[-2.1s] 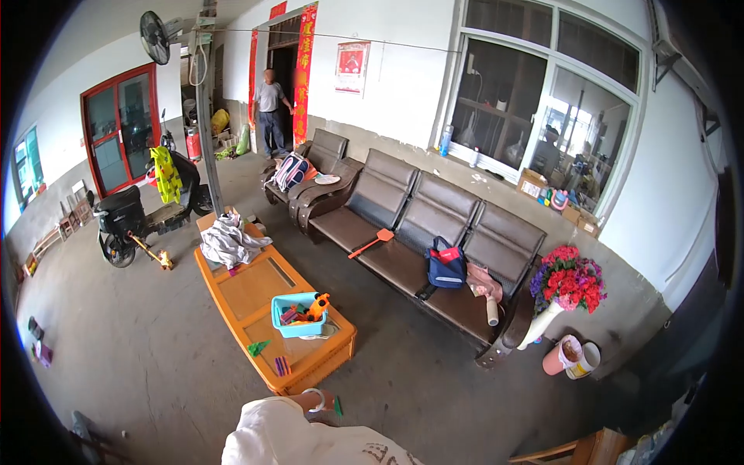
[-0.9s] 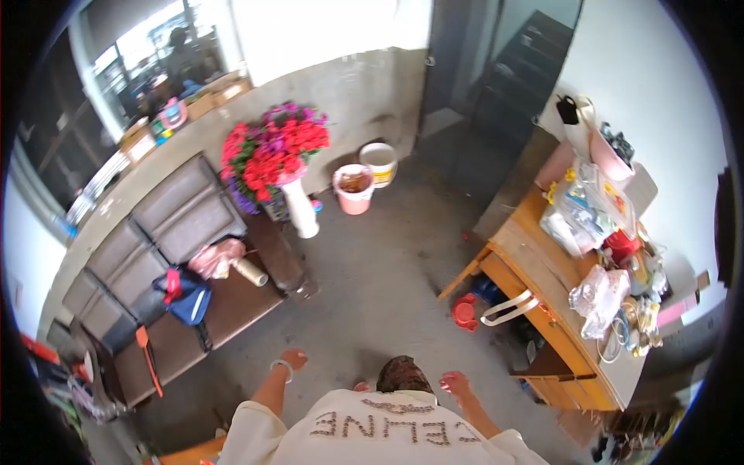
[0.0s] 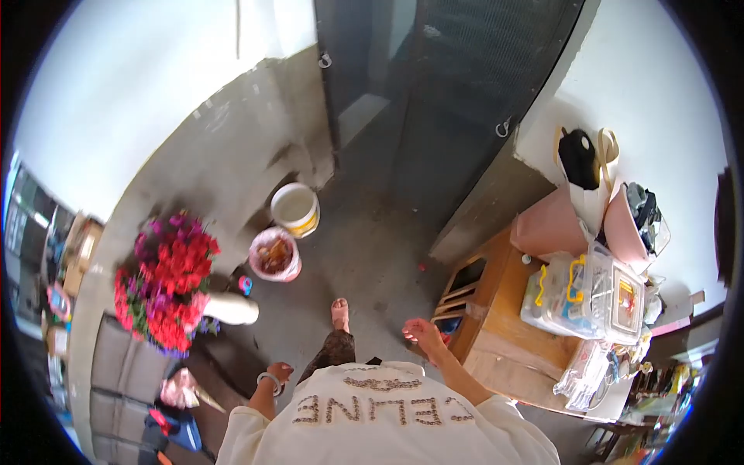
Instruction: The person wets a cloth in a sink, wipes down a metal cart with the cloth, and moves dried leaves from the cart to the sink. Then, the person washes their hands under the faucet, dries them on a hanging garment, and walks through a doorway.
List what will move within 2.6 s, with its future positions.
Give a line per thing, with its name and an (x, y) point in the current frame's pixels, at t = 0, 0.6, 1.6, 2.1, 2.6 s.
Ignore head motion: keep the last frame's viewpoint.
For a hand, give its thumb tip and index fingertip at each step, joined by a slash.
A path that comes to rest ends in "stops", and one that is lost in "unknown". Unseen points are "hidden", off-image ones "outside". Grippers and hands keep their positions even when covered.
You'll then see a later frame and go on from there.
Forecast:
dark mesh door curtain panel: (366, 93) (366, 93) outside outside (344, 18)
dark mesh door curtain panel: (465, 116) (465, 116) (548, 110) (548, 110) hidden
left hand: (291, 368)/(296, 371) (348, 147)/(353, 134) (378, 44)/(383, 34) (360, 43)/(360, 32) (360, 61)/(349, 53)
right hand: (410, 328)/(406, 324) (414, 165)/(414, 162) (456, 99)/(459, 100) (455, 136)/(458, 138) (391, 44)/(391, 45)

